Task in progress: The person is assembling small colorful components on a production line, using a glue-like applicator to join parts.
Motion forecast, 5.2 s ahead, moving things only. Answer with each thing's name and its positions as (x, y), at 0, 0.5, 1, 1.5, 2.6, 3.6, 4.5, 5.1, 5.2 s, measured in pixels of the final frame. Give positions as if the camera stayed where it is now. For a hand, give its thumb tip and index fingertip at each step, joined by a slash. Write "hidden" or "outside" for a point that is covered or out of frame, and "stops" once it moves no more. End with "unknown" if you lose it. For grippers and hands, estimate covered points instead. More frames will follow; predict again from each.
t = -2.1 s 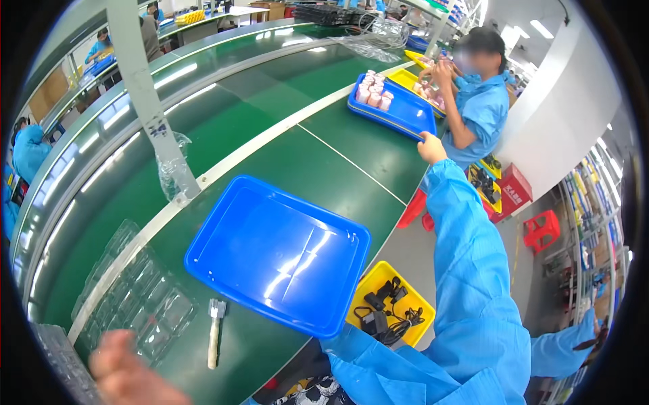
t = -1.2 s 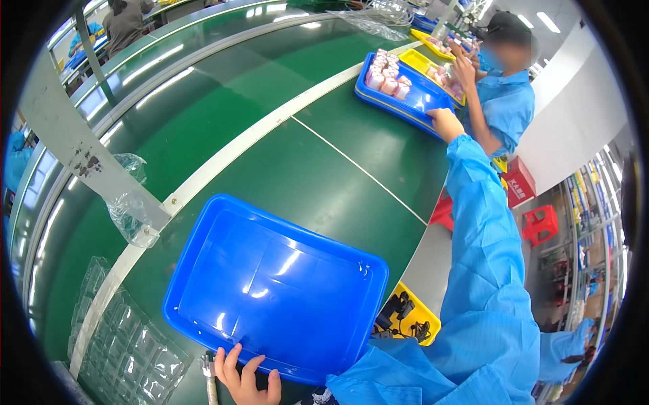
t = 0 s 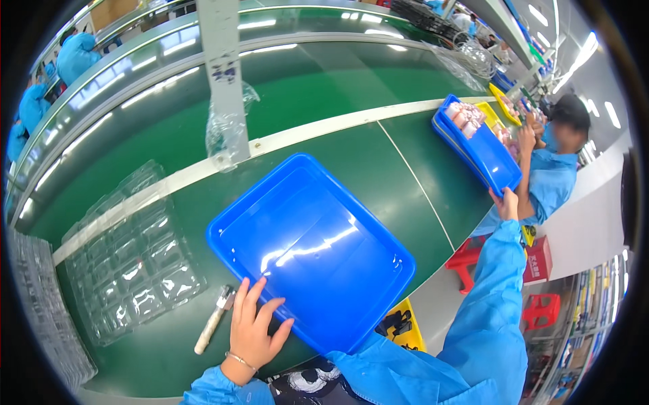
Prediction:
blue plastic tray with bundles of parts: (480, 145) (452, 177) (333, 255) (313, 255) stops
white-handled tool with forked metal tip: (215, 319) (215, 319) (215, 319) (215, 319) (215, 317) (184, 372) (197, 372) (193, 385) (194, 381)
rubber-banded bundle of pastel parts: hidden hidden (291, 269) (254, 258) (174, 353) (195, 364) (192, 367) stops
rubber-banded bundle of pastel parts: hidden hidden (297, 244) (275, 242) stops
rubber-banded bundle of pastel parts: hidden hidden (264, 259) (233, 245) stops
rubber-banded bundle of pastel parts: hidden hidden (273, 235) (248, 229) stops
left hand: (289, 321)/(280, 304) (294, 310)/(277, 284) (298, 309)/(245, 272) (286, 327)/(283, 304) (190, 353)/(169, 341) (211, 367)/(192, 353) (213, 373)/(193, 350) (213, 371)/(195, 357) (212, 372)/(193, 356)
right hand: (502, 188)/(499, 186) (479, 244)/(474, 238) (398, 305)/(395, 294) (349, 328)/(358, 304) (218, 337)/(192, 327) (162, 376)/(181, 378) (171, 365)/(192, 374) (166, 380)/(189, 389) (166, 378)/(189, 385)

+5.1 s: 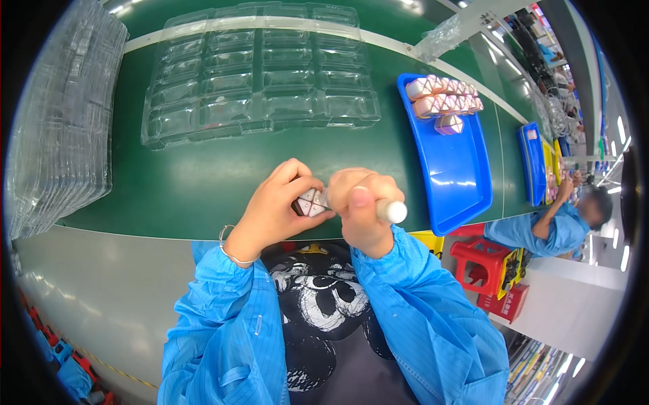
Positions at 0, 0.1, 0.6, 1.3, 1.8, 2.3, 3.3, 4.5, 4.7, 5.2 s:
white-handled tool with forked metal tip: (362, 206) (360, 202) (378, 193) (355, 200) (370, 201) (357, 206) (319, 170) (468, 139) (477, 156) (355, 181)
rubber-banded bundle of pastel parts: (309, 204) (309, 203) (305, 205) (303, 205) (301, 209) (302, 210) (295, 207) (294, 96) (291, 100) (282, 105)
rubber-banded bundle of pastel parts: (448, 125) (448, 125) (448, 125) (448, 125) (448, 125) (448, 125) (448, 125) (441, 132) (443, 141) (332, 184)
left hand: (326, 215)/(320, 189) (324, 216)/(321, 187) (322, 218)/(320, 190) (324, 220)/(321, 181) (320, 219)/(313, 198) (321, 219)/(312, 196) (252, 161)/(296, 159) (281, 116)/(281, 86) (280, 140)/(276, 116) (286, 118)/(289, 93)
right hand: (345, 185)/(355, 209) (339, 184)/(352, 207) (394, 164)/(389, 191) (349, 179)/(354, 203) (380, 177)/(376, 202) (350, 183)/(349, 211) (296, 190)/(293, 182) (452, 130)/(453, 130) (453, 147)/(451, 142) (341, 184)/(341, 174)

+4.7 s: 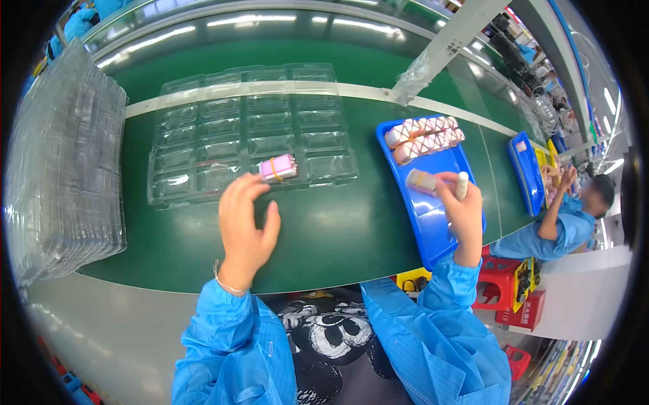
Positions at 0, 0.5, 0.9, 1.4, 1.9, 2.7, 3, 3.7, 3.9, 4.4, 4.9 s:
white-handled tool with forked metal tip: (460, 188) (343, 233) (397, 221) (379, 241) (371, 251) (372, 260) (368, 265) (373, 268) (367, 270) (361, 274) (365, 277)
rubber-banded bundle of pastel parts: (423, 182) (321, 239) (324, 246) (321, 247) (323, 246) (321, 255) (322, 256) (315, 261) (316, 263) stops
left hand: (272, 204)/(266, 184) (276, 182)/(276, 159) (328, 260)/(321, 221) (328, 256)/(317, 234) (328, 258)/(321, 230) (326, 265)/(329, 237) (327, 266)/(327, 244) (326, 272)/(327, 240) (327, 272)/(328, 249) (326, 273)/(332, 243) (324, 275)/(327, 256)
right hand: (434, 186)/(433, 181) (329, 239)/(329, 229) (380, 202)/(367, 202) (396, 220)/(375, 229) (370, 245)/(365, 260) (372, 258)/(373, 273) (353, 264)/(365, 276) (374, 264)/(372, 279) (361, 267)/(363, 281) (340, 275)/(349, 283) (355, 281)/(361, 291)

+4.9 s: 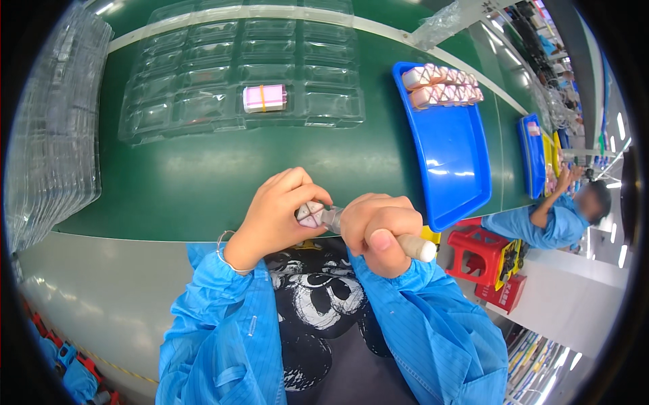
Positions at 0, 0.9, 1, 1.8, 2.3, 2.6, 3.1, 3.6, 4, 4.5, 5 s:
white-handled tool with forked metal tip: (377, 233) (392, 166) (359, 155) (394, 179) (437, 167) (446, 94) (436, 111) (379, 176) (434, 186) (391, 206) (382, 210)
rubber-banded bundle of pastel parts: (310, 215) (294, 216) (290, 212) (331, 164) (340, 127) (342, 103) (328, 101) stops
rubber-banded bundle of pastel parts: (421, 97) (421, 97) (421, 97) (421, 97) (421, 97) (420, 98) (417, 99) (345, 166) (315, 190) stops
left hand: (320, 224)/(326, 202) (278, 192)/(310, 165) (232, 158)/(309, 162) (296, 164)/(308, 154) (327, 146)/(322, 108) (323, 119)/(339, 95) (286, 174)/(287, 160) (306, 197)/(302, 153) (323, 205)/(320, 173) (319, 208)/(324, 172) (324, 207)/(320, 175)
right hand: (366, 236)/(369, 248) (364, 149)/(365, 172) (328, 155)/(334, 167) (353, 187)/(354, 162) (409, 146)/(408, 132) (433, 97)/(442, 86) (421, 109)/(431, 94) (363, 179)/(370, 154) (436, 164)/(417, 163) (394, 194)/(374, 208) (377, 191)/(364, 209)

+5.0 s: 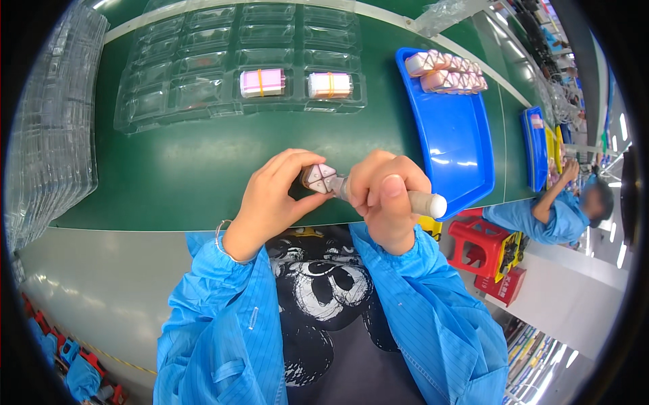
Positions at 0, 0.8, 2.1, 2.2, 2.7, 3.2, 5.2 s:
white-handled tool with forked metal tip: (386, 196) (393, 206) (379, 213) (375, 216) (422, 180) (320, 158) (415, 175)
rubber-banded bundle of pastel parts: (319, 178) (316, 187) (311, 197) (312, 197) (306, 191) (289, 195) (306, 181)
left hand: (325, 194)/(321, 160) (320, 201)/(328, 171) (324, 208)/(326, 183) (323, 208)/(325, 184) (326, 207)/(321, 176) (233, 131)/(307, 139) (327, 196)/(315, 154)
right hand: (381, 176)/(367, 195) (400, 189)/(382, 205) (364, 204)/(364, 221) (351, 208)/(358, 223) (403, 153)/(396, 170) (286, 171)/(285, 164) (419, 151)/(403, 166)

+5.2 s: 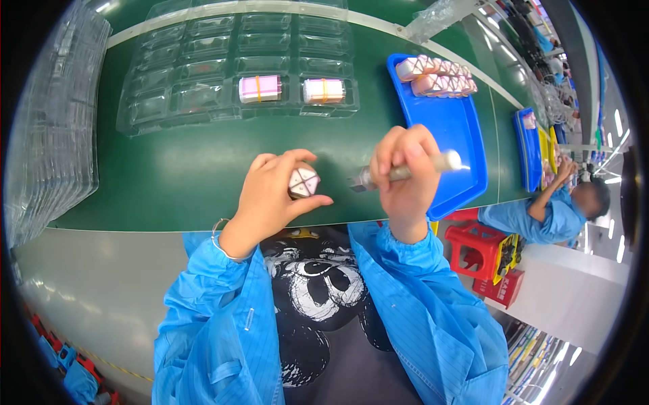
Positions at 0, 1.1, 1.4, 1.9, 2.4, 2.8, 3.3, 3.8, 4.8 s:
white-handled tool with forked metal tip: (405, 171) (379, 164) (392, 184) (463, 93) (446, 97) (365, 164) (418, 171) (392, 189) (385, 204)
rubber-banded bundle of pastel parts: (302, 182) (316, 172) (321, 166) (334, 102) (323, 63) stops
rubber-banded bundle of pastel parts: (423, 85) (423, 85) (423, 85) (423, 85) (430, 87) (332, 162) (325, 182) (326, 181) (320, 191)
left hand: (323, 196)/(310, 156) (285, 171)/(293, 153) (309, 185)/(306, 144) (308, 118)/(322, 88) (300, 69)/(301, 43) (329, 193)/(330, 142) (322, 198)/(330, 161) (324, 198)/(330, 163) (328, 201)/(329, 178)
right hand: (408, 148)/(394, 163) (337, 172)/(332, 150) (344, 184)/(348, 158) (445, 90)/(453, 80) (427, 97)/(443, 83) (347, 178)/(347, 145) (449, 159)/(419, 171) (387, 181)/(380, 198) (370, 192)/(366, 212)

